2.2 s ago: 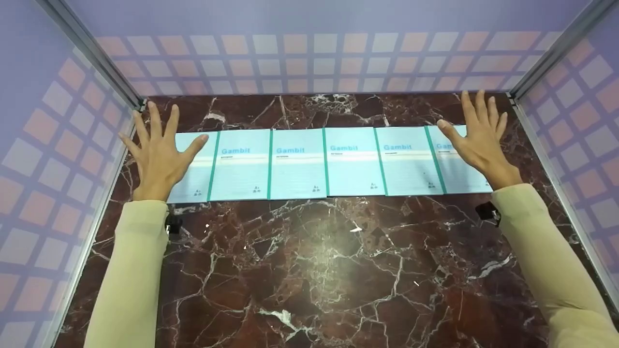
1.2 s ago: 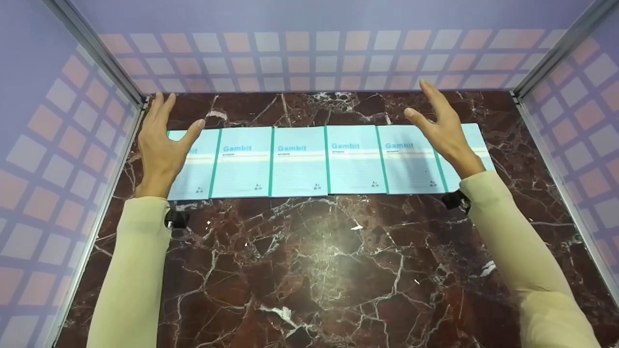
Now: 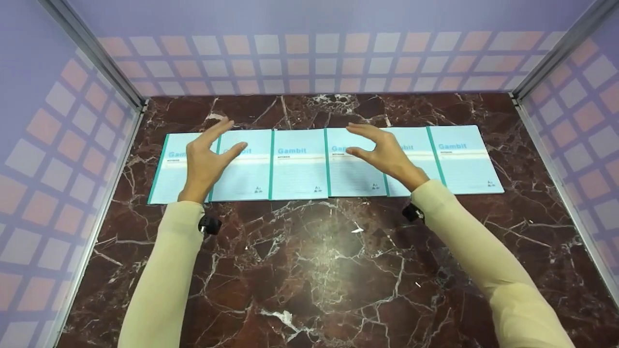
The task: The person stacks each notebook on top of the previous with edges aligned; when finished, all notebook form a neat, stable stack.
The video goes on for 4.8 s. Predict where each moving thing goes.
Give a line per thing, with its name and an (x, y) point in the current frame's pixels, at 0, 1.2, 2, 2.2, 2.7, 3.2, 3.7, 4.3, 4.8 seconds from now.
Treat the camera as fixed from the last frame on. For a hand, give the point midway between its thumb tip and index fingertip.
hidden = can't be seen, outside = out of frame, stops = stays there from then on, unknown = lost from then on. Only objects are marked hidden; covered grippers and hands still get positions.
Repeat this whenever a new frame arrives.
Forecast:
light blue Gambit notebook: (299, 164) (299, 164) (298, 165) (298, 164) (299, 166) (299, 170) (298, 175) (299, 180) (298, 180)
left hand: (237, 130) (274, 164) (276, 172) (276, 172) (276, 174) (276, 178) (276, 184) (276, 189) unknown
right hand: (343, 137) (315, 169) (316, 174) (316, 175) (316, 177) (317, 181) (317, 186) (318, 191) (318, 191)

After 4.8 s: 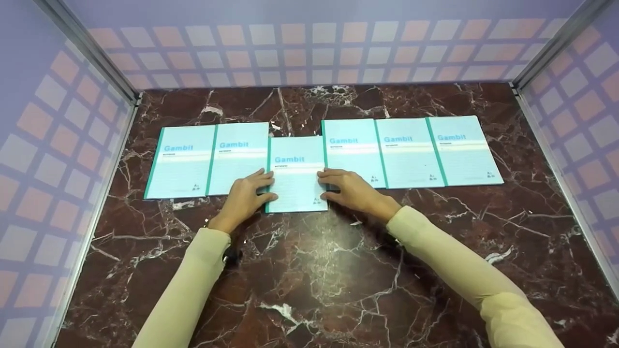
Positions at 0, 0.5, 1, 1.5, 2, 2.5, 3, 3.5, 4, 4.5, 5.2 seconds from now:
light blue Gambit notebook: (296, 173) (296, 173) (296, 174) (296, 173) (296, 172) (297, 171) (298, 169) (296, 170) (301, 157) (320, 148) (341, 146)
right hand: (316, 184) (316, 186) (325, 195) (324, 199) (324, 198) (327, 190) (326, 181) (320, 186) (328, 174) (347, 166) (367, 164)

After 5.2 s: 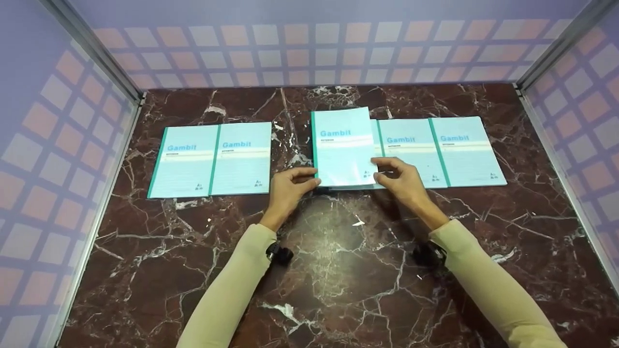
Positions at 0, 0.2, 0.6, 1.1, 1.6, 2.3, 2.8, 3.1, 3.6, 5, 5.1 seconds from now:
light blue Gambit notebook: (343, 146) (348, 147) (353, 150) (355, 151) (353, 150) (354, 152) (353, 152) (351, 154) (342, 155) (338, 155) (336, 155)
left hand: (316, 172) (320, 172) (326, 174) (329, 174) (329, 175) (329, 173) (328, 173) (324, 174) (314, 177) (309, 182) (308, 182)
right hand: (369, 164) (374, 165) (377, 168) (380, 168) (378, 170) (377, 175) (377, 175) (374, 177) (366, 180) (363, 180) (361, 180)

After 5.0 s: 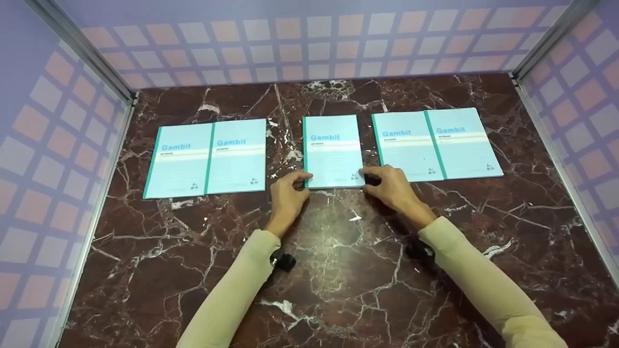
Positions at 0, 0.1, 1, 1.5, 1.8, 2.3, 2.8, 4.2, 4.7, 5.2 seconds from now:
left hand: (305, 179) (304, 178) (299, 175) (299, 177) (299, 177) (302, 168) (336, 158) (385, 168) (390, 168) (384, 168)
right hand: (359, 175) (357, 175) (350, 175) (350, 175) (351, 175) (359, 170) (392, 157) (425, 165) stops

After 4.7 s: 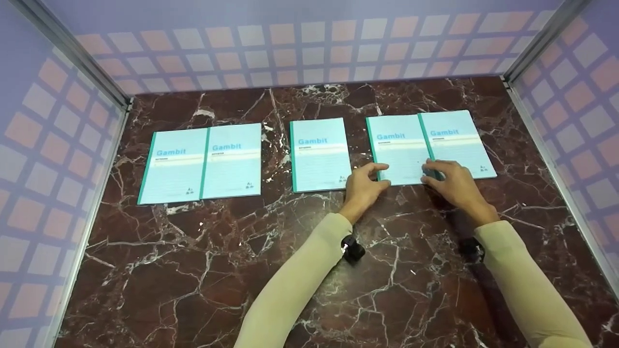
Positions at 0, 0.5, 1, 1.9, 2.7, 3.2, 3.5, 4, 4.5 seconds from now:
light blue Gambit notebook: (401, 149) (399, 151) (398, 151) (397, 147) (393, 145) (379, 140) (363, 139) (340, 142) (324, 147)
left hand: (384, 171) (379, 171) (381, 170) (375, 162) (369, 165) (352, 164) (336, 165) (312, 170) (296, 173)
right hand: (418, 169) (418, 170) (418, 171) (424, 163) (421, 160) (407, 157) (391, 157) (368, 161) (353, 165)

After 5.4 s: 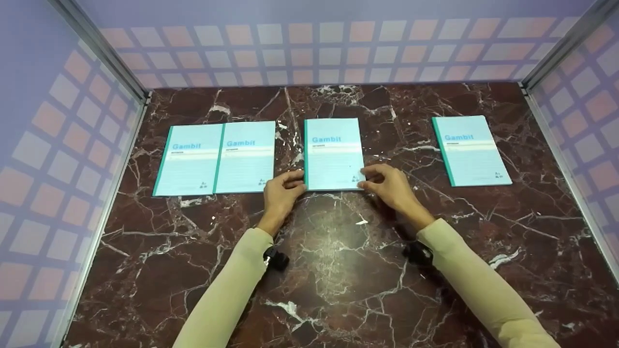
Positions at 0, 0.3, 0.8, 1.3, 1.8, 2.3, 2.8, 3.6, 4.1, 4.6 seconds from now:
left hand: (303, 176) (304, 180) (304, 180) (305, 181) (305, 181) (304, 181) (294, 176) (248, 167) (226, 171) (219, 177)
right hand: (357, 174) (359, 179) (359, 179) (358, 178) (359, 179) (357, 179) (355, 167) (311, 164) (280, 168) (266, 173)

